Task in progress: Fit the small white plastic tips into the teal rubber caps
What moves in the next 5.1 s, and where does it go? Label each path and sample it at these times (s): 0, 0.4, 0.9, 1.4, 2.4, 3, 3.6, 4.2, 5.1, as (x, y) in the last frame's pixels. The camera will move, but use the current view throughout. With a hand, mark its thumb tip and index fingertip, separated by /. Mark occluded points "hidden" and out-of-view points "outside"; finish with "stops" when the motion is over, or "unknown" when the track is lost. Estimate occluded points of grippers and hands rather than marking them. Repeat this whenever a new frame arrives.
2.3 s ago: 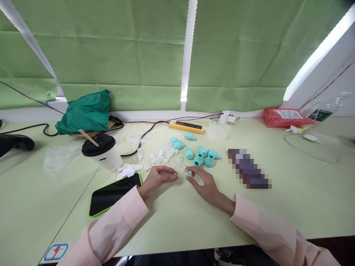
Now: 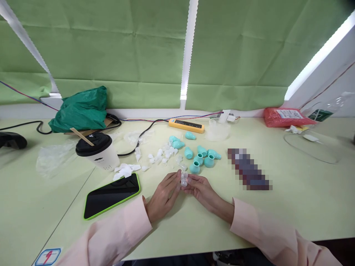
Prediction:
teal rubber bulb cap: (195, 168) (195, 168) (195, 170) (177, 180) (176, 184) (170, 186) (158, 181) (152, 184) (150, 184)
clear plastic connector: (184, 179) (191, 182) (205, 171) (195, 180) (189, 182) (185, 182) (174, 177) (162, 171) (166, 174)
left hand: (180, 188)/(187, 175) (180, 180)/(190, 173) (200, 174)/(200, 165) (187, 187)/(188, 178) (188, 190)/(187, 183) (185, 189)/(184, 183) (175, 183)/(173, 178) (164, 173)/(163, 169) (168, 177)/(166, 173)
right hand: (187, 180)/(184, 177) (192, 182)/(190, 177) (206, 176)/(207, 169) (194, 186)/(194, 177) (187, 187)/(185, 182) (185, 187)/(184, 182) (184, 174)/(180, 162) (190, 162)/(185, 151) (168, 160)/(164, 159)

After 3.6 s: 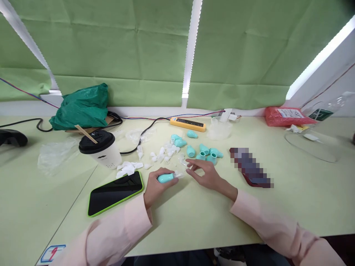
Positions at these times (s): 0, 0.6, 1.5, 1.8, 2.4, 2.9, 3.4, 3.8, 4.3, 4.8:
teal rubber bulb cap: (165, 178) (162, 180) (161, 179) (162, 180) (165, 183) (169, 188) (168, 188) (170, 190) (207, 138) (206, 141)
clear plastic connector: (178, 175) (166, 169) (169, 172) (171, 173) (174, 179) (177, 184) (176, 183) (179, 186) (209, 132) (210, 133)
white plastic tip: hidden hidden hidden hidden (181, 177) (184, 183) (181, 182) (187, 183) (212, 127) (209, 129)
left hand: (179, 181)/(177, 176) (168, 171)/(167, 167) (172, 175)/(170, 171) (173, 176)/(172, 170) (178, 183)/(177, 177) (180, 188)/(182, 181) (179, 188)/(180, 180) (182, 191)/(181, 178) (168, 175)/(170, 162) (164, 166)/(166, 156)
right hand: (188, 172)/(184, 160) (193, 160)/(189, 149) (171, 158)/(167, 157) (168, 159)/(168, 158) (186, 180)/(182, 178) (188, 185)/(186, 187) (185, 185)/(182, 185) (185, 192)/(178, 184) (210, 130)/(214, 132) (203, 132)/(207, 123)

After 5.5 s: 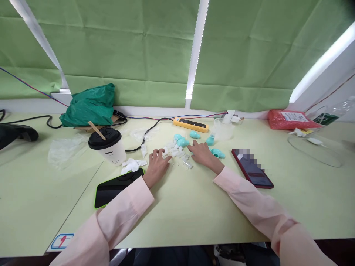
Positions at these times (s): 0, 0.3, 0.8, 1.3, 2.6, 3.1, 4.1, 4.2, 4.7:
teal rubber bulb cap: (190, 160) (189, 165) (187, 173) (186, 183) (193, 181) stops
left hand: (168, 162)/(172, 158) (165, 159)/(167, 152) (168, 162)/(171, 158) (178, 163)/(181, 157) (181, 162)/(180, 163) (181, 168)/(182, 162) (182, 168)/(184, 162) (182, 168)/(183, 161) (184, 169)/(187, 164)
right hand: (194, 154)/(192, 151) (197, 150)/(190, 146) (191, 181)/(187, 169) (189, 191)/(186, 178) (196, 181)/(194, 170) (189, 163)/(186, 159) (192, 169)/(187, 165) stops

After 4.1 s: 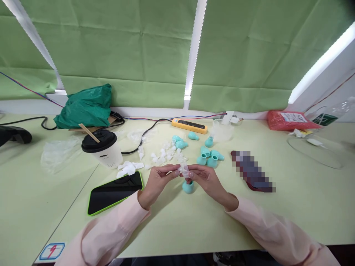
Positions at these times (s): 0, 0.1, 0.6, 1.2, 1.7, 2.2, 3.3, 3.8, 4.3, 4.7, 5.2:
teal rubber bulb cap: (188, 186) (188, 186) (188, 186) (188, 186) (189, 185) (189, 185) (175, 183) (170, 183) (164, 180) (161, 178) (164, 184)
clear plastic connector: (184, 171) (184, 171) (184, 169) (187, 169) (192, 174) (191, 172) (189, 181) (183, 180) (177, 176) (172, 174) (178, 185)
white plastic tip: hidden hidden hidden hidden hidden hidden hidden hidden hidden (178, 160) (186, 184)
left hand: (179, 173)/(181, 166) (179, 173)/(181, 165) (181, 174)/(184, 168) (184, 184)/(187, 164) (192, 190)/(195, 169) (191, 190)/(185, 163) (187, 188)/(186, 182) (182, 187)/(181, 179) (176, 181)/(175, 175) (173, 179)/(173, 177) (177, 188)/(176, 185)
right hand: (189, 174)/(184, 169) (189, 175)/(184, 170) (189, 173)/(185, 168) (190, 176)/(189, 171) (191, 182)/(195, 175) (193, 173)/(191, 169) (193, 188)/(188, 180) (185, 180)/(180, 174) (171, 158)/(168, 157) (179, 165)/(177, 158) (187, 189)/(182, 185)

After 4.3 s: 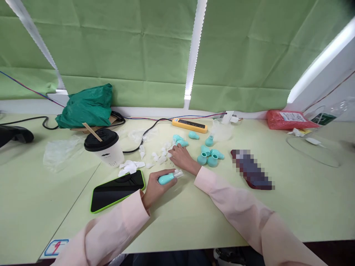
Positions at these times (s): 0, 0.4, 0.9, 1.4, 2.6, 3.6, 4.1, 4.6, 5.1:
teal rubber bulb cap: (166, 178) (163, 176) (165, 182) (166, 183) (193, 148) stops
clear plastic connector: (178, 174) (174, 172) (179, 182) (178, 183) (195, 141) hidden hidden (196, 142) (196, 142)
white plastic tip: hidden (180, 158) (187, 181) (184, 182) (197, 136) stops
left hand: (177, 179)/(176, 173) (175, 177)/(175, 175) (178, 186)/(177, 183) (179, 188)/(178, 183) (162, 164)/(162, 156) (165, 157)/(165, 153) (169, 162)/(168, 158) (172, 164)/(177, 159) (180, 160)/(184, 160)
right hand: (171, 156)/(169, 156) (180, 163)/(178, 157) (189, 186)/(183, 183) (187, 188)/(187, 190) (194, 136)/(197, 140) (186, 145)/(180, 143) (184, 148)/(179, 147) (188, 172)/(185, 170) (188, 169)/(185, 172)

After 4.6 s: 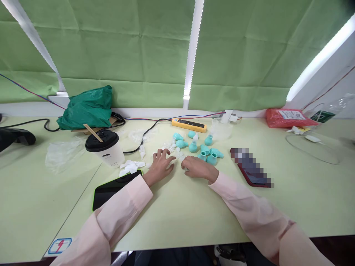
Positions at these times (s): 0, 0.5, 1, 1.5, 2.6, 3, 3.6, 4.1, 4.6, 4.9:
teal rubber bulb cap: (202, 156) (202, 156) (202, 156) (202, 156) (202, 156) (202, 156) (202, 156) (202, 156) (200, 156) (188, 164)
clear plastic connector: (181, 157) (181, 161) (182, 166) (183, 172) (180, 175) (165, 165) (150, 158) (160, 162) (169, 167) (168, 169)
left hand: (172, 164)/(177, 158) (179, 159)/(183, 160) (185, 169)/(187, 161) (186, 176)/(185, 164) (181, 174)/(182, 166) (164, 162)/(165, 159) (148, 155)/(153, 151) (162, 162)/(163, 158) (170, 168)/(172, 165) (169, 168)/(169, 167)
right hand: (187, 171)/(184, 169) (187, 168)/(184, 171) (190, 168)/(188, 166) (191, 173)/(188, 174) (187, 171)/(186, 173) (172, 164)/(170, 156) (162, 159)/(162, 153) (167, 153)/(165, 154) (200, 158)/(207, 156) (190, 167)/(194, 165)

